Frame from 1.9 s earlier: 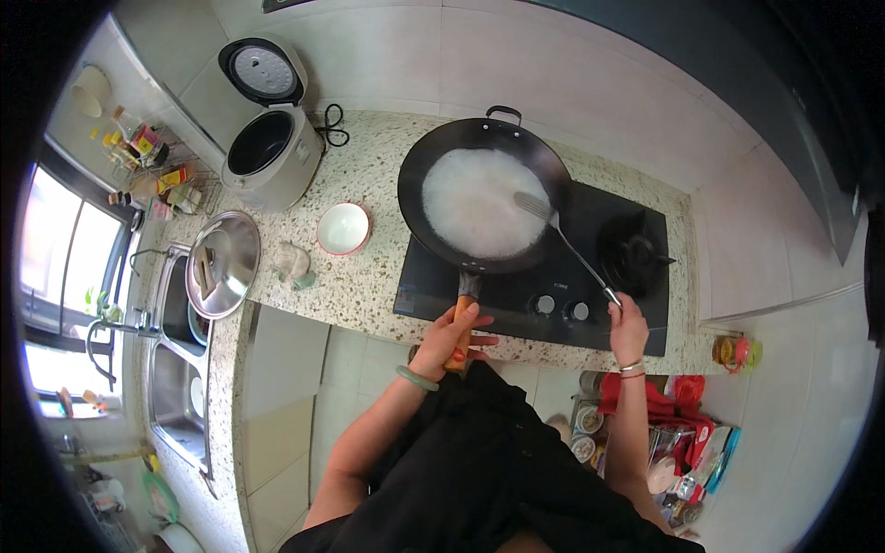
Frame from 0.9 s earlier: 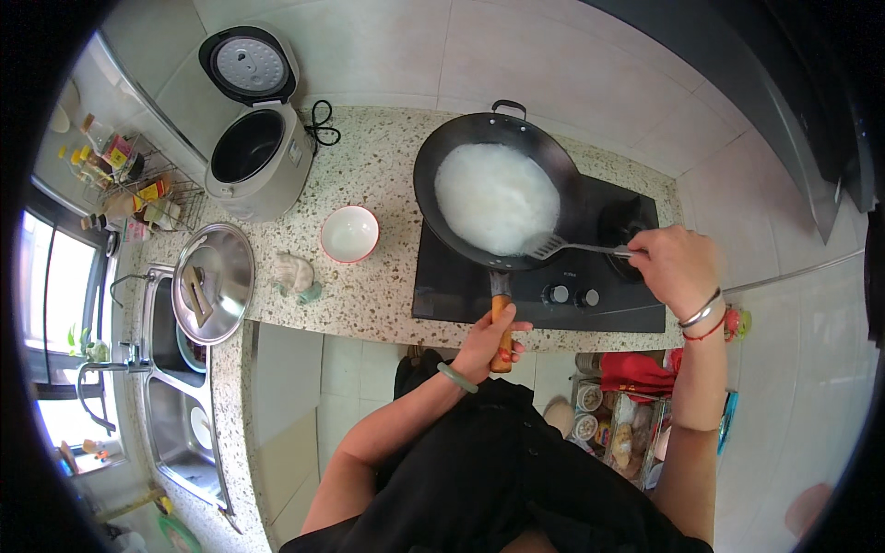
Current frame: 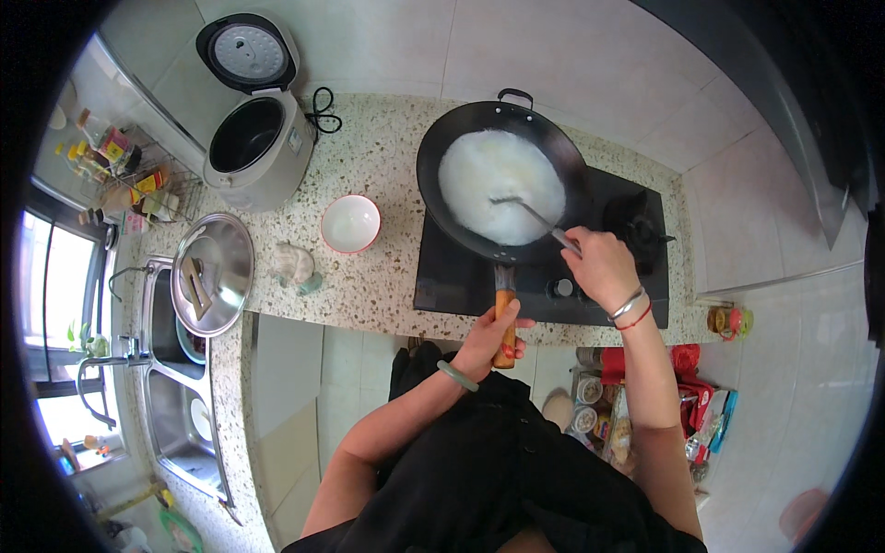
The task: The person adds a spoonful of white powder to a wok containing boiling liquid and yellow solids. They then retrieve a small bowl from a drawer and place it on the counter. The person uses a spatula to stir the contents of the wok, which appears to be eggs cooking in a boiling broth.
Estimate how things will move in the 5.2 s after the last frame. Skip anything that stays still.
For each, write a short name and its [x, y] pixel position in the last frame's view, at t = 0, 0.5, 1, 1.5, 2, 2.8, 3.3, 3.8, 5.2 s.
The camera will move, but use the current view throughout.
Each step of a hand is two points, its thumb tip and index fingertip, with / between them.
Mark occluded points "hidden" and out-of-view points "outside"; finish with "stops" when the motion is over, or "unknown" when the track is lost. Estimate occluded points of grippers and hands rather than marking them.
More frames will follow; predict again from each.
metal slotted spatula: [538, 217] [545, 233] [559, 256] [557, 239] [564, 245] [565, 255] [566, 252] [561, 261] [518, 230]
left hand: [515, 302]/[516, 312] [527, 324]/[524, 288] [585, 328]/[586, 319] [582, 324]/[574, 308] [595, 320]/[585, 304] [597, 324]/[588, 305] [601, 324]/[592, 304] [596, 325]/[584, 305] [582, 326]/[577, 311]
right hand: [567, 250]/[573, 242] [595, 280]/[579, 280] [593, 321]/[581, 310] [593, 296]/[588, 297] [568, 278]/[581, 265] [565, 280]/[576, 267] [567, 280]/[575, 265] [573, 280]/[577, 264] [580, 282]/[575, 263]

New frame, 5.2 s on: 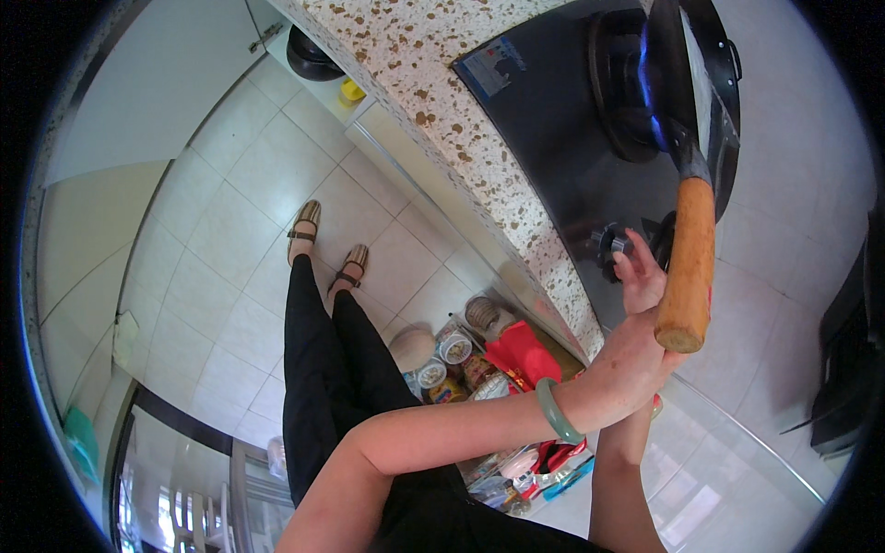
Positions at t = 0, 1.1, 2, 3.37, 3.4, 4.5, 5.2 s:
metal slotted spatula: [725, 145] [728, 140] [708, 207] [795, 264] [795, 264] [759, 133] [779, 236]
round silver stove knob: [618, 245] [617, 245] [657, 258] stops
left hand: [687, 331]/[686, 304] [684, 335]/[688, 304] [688, 343]/[685, 310] [610, 339]/[657, 270] [610, 339]/[657, 270] [609, 333]/[655, 274] [627, 329]/[664, 268]
right hand: [618, 256]/[629, 231] [627, 258]/[643, 232] [707, 314]/[666, 292] [800, 329]/[800, 320] [802, 327]/[801, 318] [767, 204]/[762, 193] [787, 288]/[785, 279]

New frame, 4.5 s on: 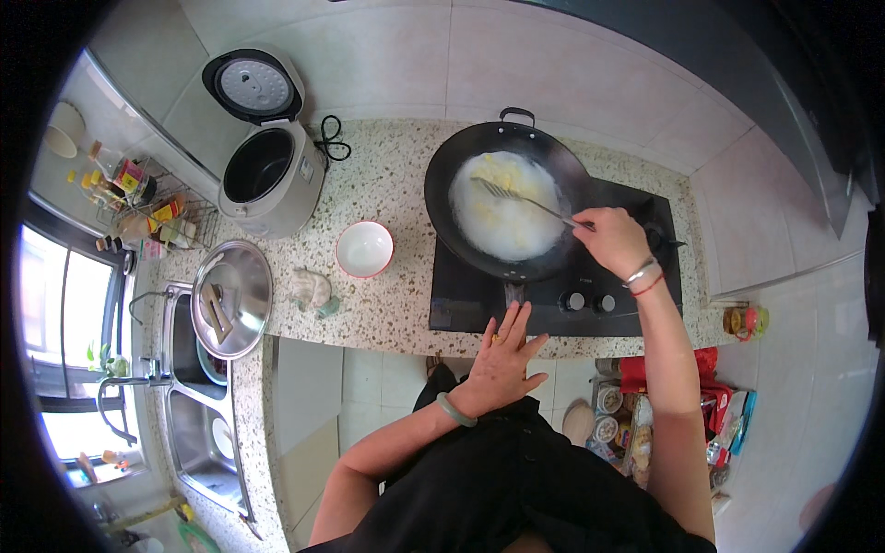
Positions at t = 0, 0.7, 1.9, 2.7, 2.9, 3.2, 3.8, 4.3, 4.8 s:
metal slotted spatula: [536, 205] [605, 229] [598, 244] [519, 235] [512, 217] [538, 213] [511, 243] [515, 192] [598, 221]
right hand: [578, 230]/[576, 220] [646, 240]/[642, 234] [650, 256]/[650, 250] [556, 252]/[559, 250] [548, 239]/[552, 234] [589, 236]/[593, 228] [570, 260]/[572, 257] [552, 211]/[555, 211] [649, 247]/[648, 230]

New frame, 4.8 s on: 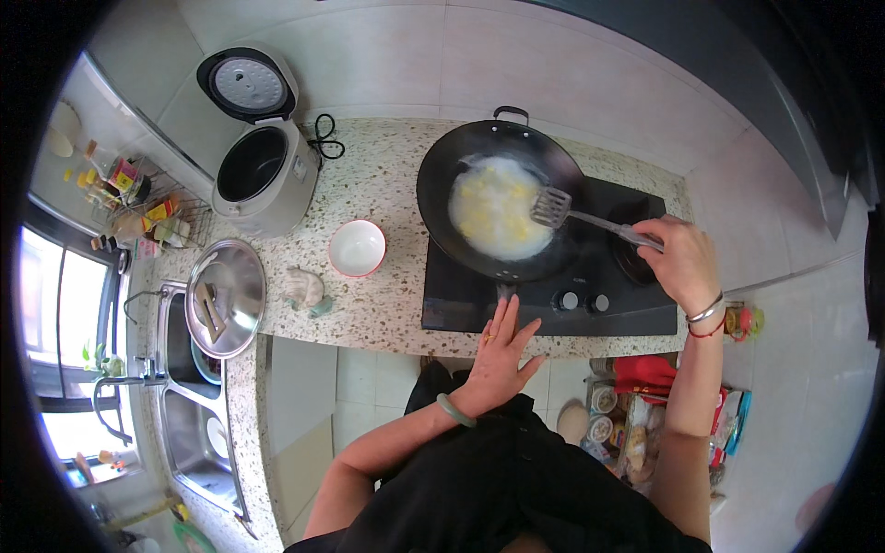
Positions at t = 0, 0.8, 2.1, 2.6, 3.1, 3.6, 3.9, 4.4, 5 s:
metal slotted spatula: [592, 221] [560, 165] [588, 195] [598, 228] [556, 200] [595, 228] [583, 259] [519, 239] [528, 238]
left hand: [538, 359]/[538, 321] [531, 356]/[533, 324] [533, 356]/[519, 310] [533, 355]/[522, 311] unknown
right hand: [644, 248]/[642, 231] [617, 177]/[607, 165] [647, 216]/[645, 203] [641, 230]/[643, 234] [592, 221]/[592, 213] [651, 239]/[652, 233] [641, 253]/[643, 254] [564, 252]/[568, 253] [594, 282]/[567, 284]

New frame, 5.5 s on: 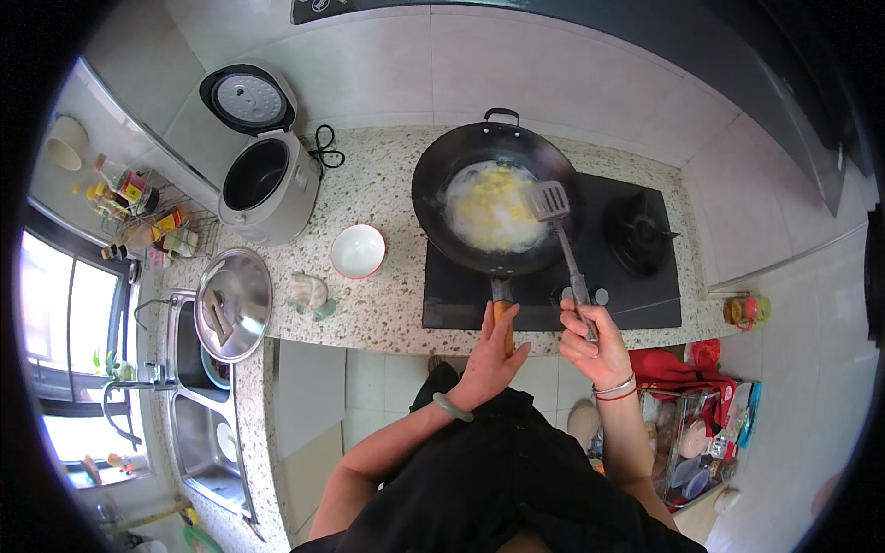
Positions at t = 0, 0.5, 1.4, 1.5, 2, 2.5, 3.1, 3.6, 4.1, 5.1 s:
metal slotted spatula: [566, 246] [556, 249] [535, 242] [529, 248] [539, 241] [545, 239] [537, 235] [528, 241] [519, 240] [501, 239]
right hand: [584, 303]/[567, 301] [564, 292]/[546, 293] [563, 305]/[543, 312] [558, 311]/[541, 319] [557, 307]/[544, 315] [562, 300]/[547, 307] [553, 295]/[540, 304] [550, 298]/[537, 309] unknown

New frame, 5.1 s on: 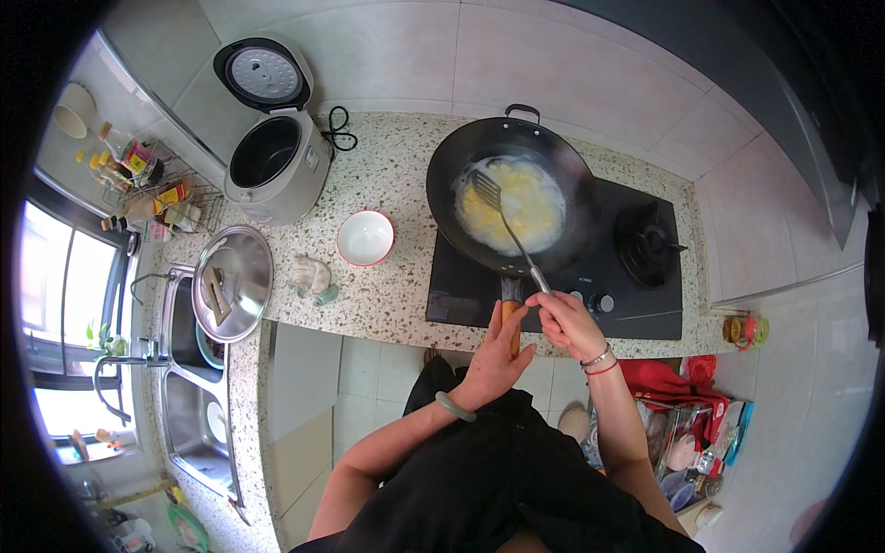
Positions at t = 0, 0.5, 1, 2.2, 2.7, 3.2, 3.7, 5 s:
metal slotted spatula: [514, 238] [527, 230] [520, 237] [537, 252] [554, 243] [554, 246] [576, 242] [525, 239]
right hand: [542, 294]/[530, 307] [554, 290]/[541, 302] [547, 290]/[536, 303] [569, 291]/[545, 299] [577, 304]/[561, 311] [575, 313]/[564, 311] [614, 309]/[617, 281] [564, 265]/[571, 263]

